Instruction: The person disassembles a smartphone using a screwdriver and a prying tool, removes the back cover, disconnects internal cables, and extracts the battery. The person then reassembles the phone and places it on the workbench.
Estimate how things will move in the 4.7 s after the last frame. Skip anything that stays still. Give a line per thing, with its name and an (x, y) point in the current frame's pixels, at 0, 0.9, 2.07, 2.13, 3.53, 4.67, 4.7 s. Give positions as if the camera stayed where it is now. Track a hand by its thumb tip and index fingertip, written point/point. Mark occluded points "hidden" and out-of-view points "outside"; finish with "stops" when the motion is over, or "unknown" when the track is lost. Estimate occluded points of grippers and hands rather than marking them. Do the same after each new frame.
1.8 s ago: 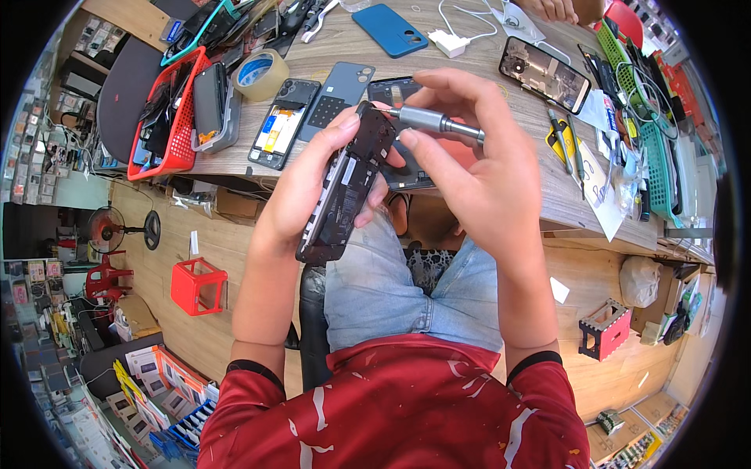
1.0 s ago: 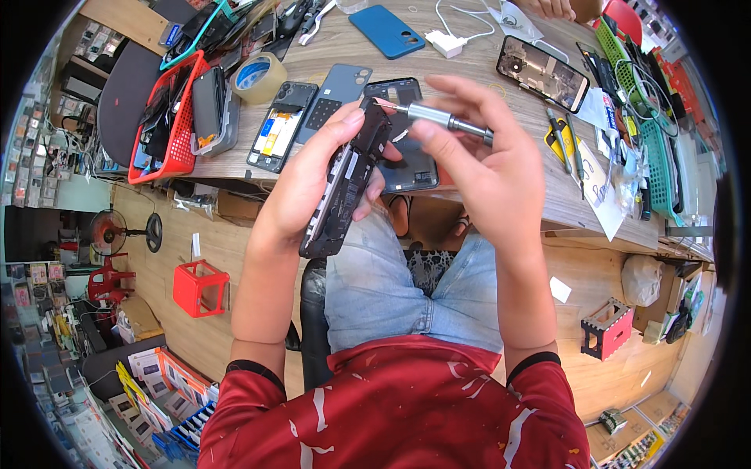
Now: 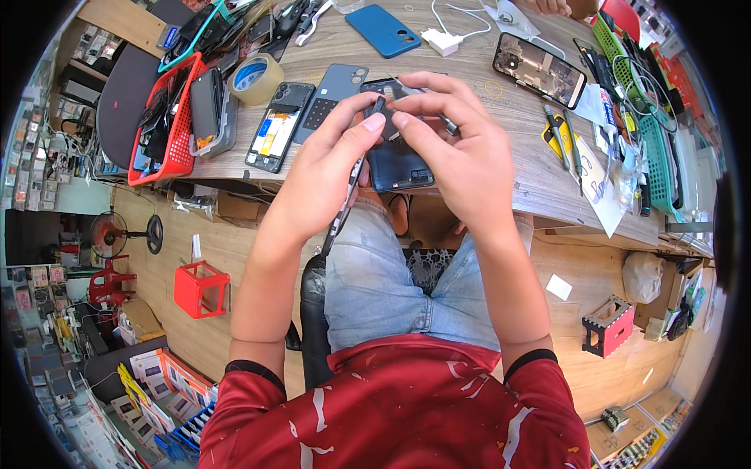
opened black smartphone: (353, 178) (357, 183) (344, 178) (344, 178) (352, 157) (359, 175) (359, 176)
silver precision screwdriver: (447, 123) (422, 91) (414, 139) (413, 139) (423, 124) hidden hidden
black motherboard cover plate: hidden hidden (360, 121) (359, 121) (367, 103) hidden hidden
left hand: (369, 115)/(378, 101) (379, 126)/(384, 114) (327, 105)/(383, 98) (327, 105)/(384, 98) (355, 84)/(385, 84) (388, 82)/(380, 74) (389, 82)/(380, 73)
right hand: (406, 119)/(400, 108) (397, 120)/(400, 114) (404, 145)/(415, 117) (402, 144)/(412, 118) (414, 119)/(414, 94) (398, 121)/(396, 106) (397, 120)/(395, 105)

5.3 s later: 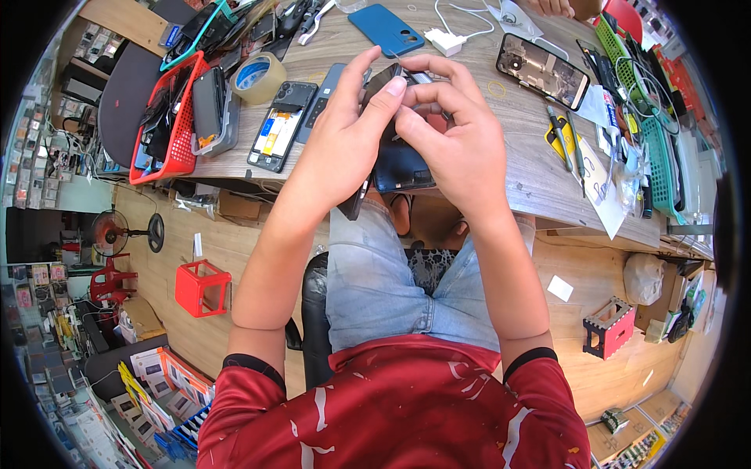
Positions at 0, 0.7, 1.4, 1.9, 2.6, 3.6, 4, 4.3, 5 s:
opened black smartphone: (372, 158) (332, 141) (345, 239) (368, 276) (371, 290) (384, 301) (386, 315) (384, 313) (382, 304)
silver precision screwdriver: hidden (427, 84) (445, 152) (456, 210) (471, 204) (478, 252) (475, 246) (462, 252) (447, 227)
black motherboard cover plate: hidden (337, 84) (345, 193) (366, 244) (368, 262) (388, 276) (398, 297) (396, 300) (389, 303)
left hand: (395, 83)/(374, 63) (306, 73)/(350, 60) (294, 182)/(357, 148) (303, 235)/(378, 201) (307, 258)/(380, 221) (339, 267)/(414, 243) (352, 285)/(429, 277) (355, 270)/(427, 271) (351, 290)/(420, 252)
right hand: (397, 112)/(403, 104) (403, 121)/(414, 116) (430, 110)/(419, 93) (414, 274)/(419, 244) (432, 268)/(428, 243) (471, 254)/(488, 227) (453, 253)/(458, 225) (450, 241)/(451, 222) (429, 309)/(427, 281)

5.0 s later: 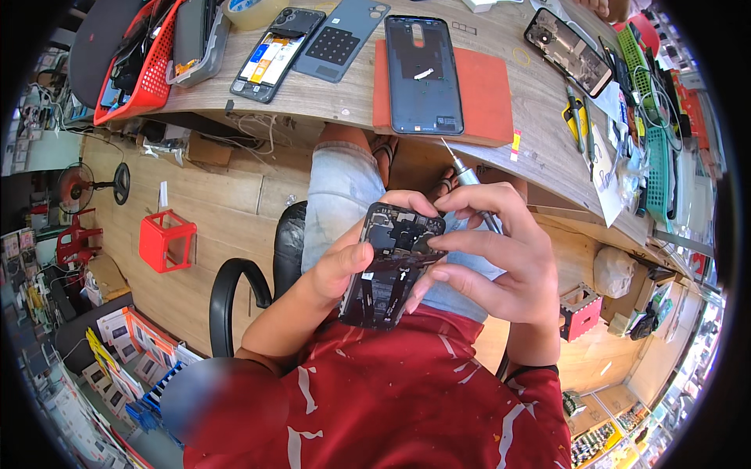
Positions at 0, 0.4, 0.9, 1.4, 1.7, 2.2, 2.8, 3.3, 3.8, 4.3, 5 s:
silver precision screwdriver: (471, 184) (483, 222) (487, 214) (500, 200) (462, 202) (430, 219) (486, 172) (476, 184) (543, 81) (502, 41) (544, 124)
black motherboard cover plate: (399, 265) (396, 278) (404, 269) (408, 217) (408, 219) (401, 214) (404, 224) (407, 240) (452, 76) (423, 63) (427, 61)
left hand: (360, 247)/(431, 208) (354, 231)/(425, 197) (360, 261)/(431, 202) (388, 195)/(439, 188) (389, 188)/(438, 188) (379, 179)/(439, 190) (378, 203)/(426, 175) (352, 179)/(428, 177) (346, 179)/(428, 186) (346, 183)/(426, 187) (355, 187)/(439, 187)
right hand: (440, 274)/(444, 242) (440, 292)/(436, 275) (439, 278)/(441, 260) (449, 251)/(452, 234) (442, 259)/(437, 236) (425, 267)/(421, 230) (434, 244)/(444, 203) (446, 245)/(451, 233) (488, 103)/(498, 96) (452, 80)/(455, 69) (541, 128)/(543, 110)

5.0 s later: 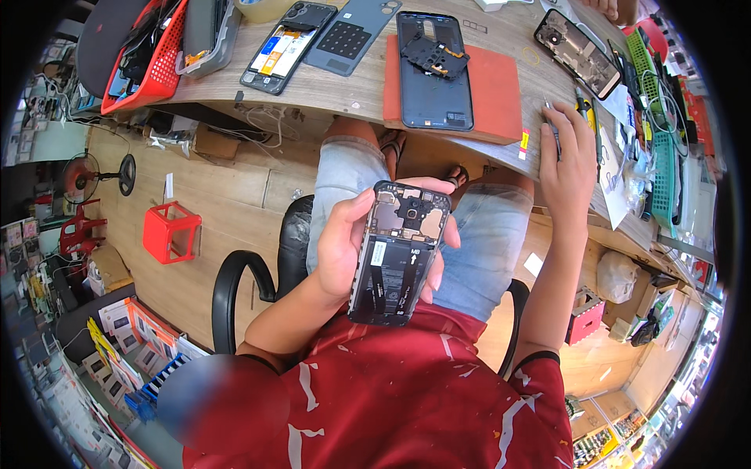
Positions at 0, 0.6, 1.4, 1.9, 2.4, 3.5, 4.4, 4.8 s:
opened black smartphone: (398, 253) (398, 248) (377, 310) (379, 309) (382, 314) (384, 289) stops
silver precision screwdriver: (552, 123) (574, 134) stops
left hand: (363, 179)/(446, 183) (356, 179)/(428, 169) (335, 266)/(403, 239) (356, 274)/(411, 238) (357, 272)/(407, 269) (383, 315)/(393, 264) (389, 307)/(395, 267) (389, 312)/(399, 268)
right hand: (549, 127)/(551, 109) (565, 138)/(578, 125) (393, 317)/(390, 307) (391, 306)/(385, 300) (391, 311)/(390, 305) (409, 297)/(414, 290) (404, 290)/(406, 283) (404, 293)/(411, 287)

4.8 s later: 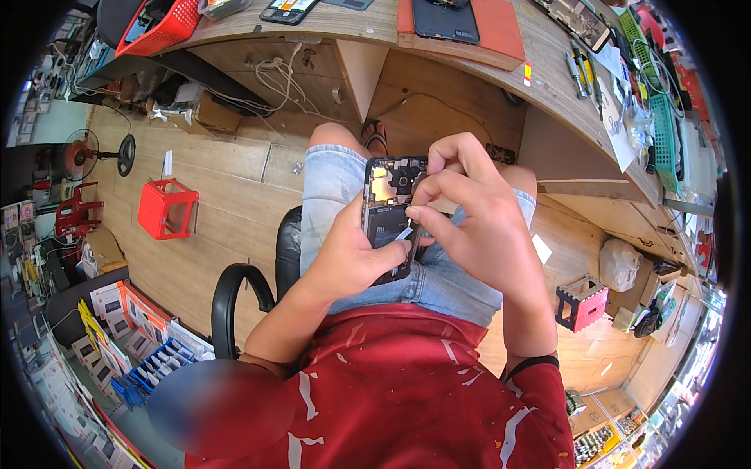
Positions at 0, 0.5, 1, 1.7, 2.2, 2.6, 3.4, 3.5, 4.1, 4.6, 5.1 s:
opened black smartphone: (392, 217) (391, 213) (389, 203) (408, 213) (406, 214) (403, 213) (392, 203) stops
left hand: (400, 244)/(412, 192) (396, 247)/(417, 177) (397, 217)/(401, 160) (427, 276)/(430, 201) (428, 279)/(423, 188) (425, 275)/(421, 186) (423, 273)/(429, 199) (419, 273)/(429, 197) (414, 280)/(432, 202) (377, 223)/(415, 171) (421, 270)/(419, 174)
right hand: (419, 213)/(428, 202) (406, 254)/(418, 204) (411, 289)/(405, 236) (422, 221)/(419, 197) (421, 218)/(418, 200) (416, 218)/(414, 201) (442, 184)/(449, 168) (457, 189)/(462, 169) (439, 213)/(440, 185) (427, 236)/(425, 186) (450, 250)/(411, 224)

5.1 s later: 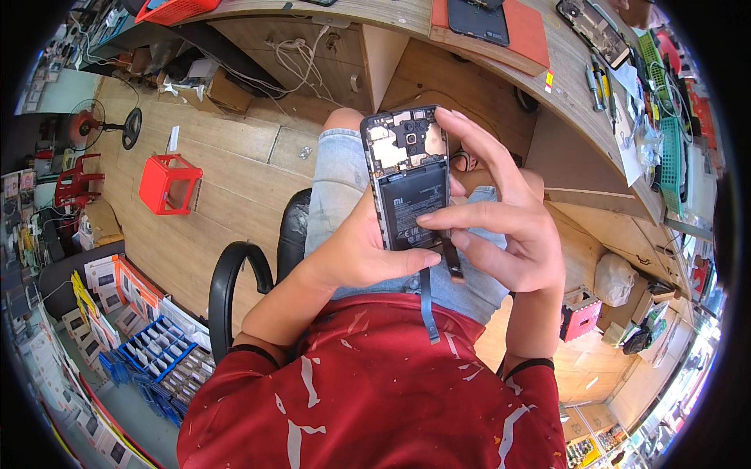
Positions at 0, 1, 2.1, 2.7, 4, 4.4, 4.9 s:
opened black smartphone: (410, 188) (396, 183) (399, 167) (417, 202) (440, 209) (427, 176) (360, 178)
slim dark gray tool: (602, 86) (602, 86) (602, 86) (602, 86) (650, 133) (682, 280) (528, 294)
left hand: (434, 259)/(441, 163) (368, 185)/(433, 163) (424, 214)/(429, 174) (437, 261)/(448, 208) (453, 270)/(473, 223) (462, 226)/(471, 176) (259, 188)/(379, 125)
right hand: (465, 241)/(432, 210) (423, 262)/(423, 247) (394, 314)/(390, 277) (590, 120)/(590, 120) (640, 145)/(643, 140) (640, 291)/(658, 248) (446, 300)/(469, 277)

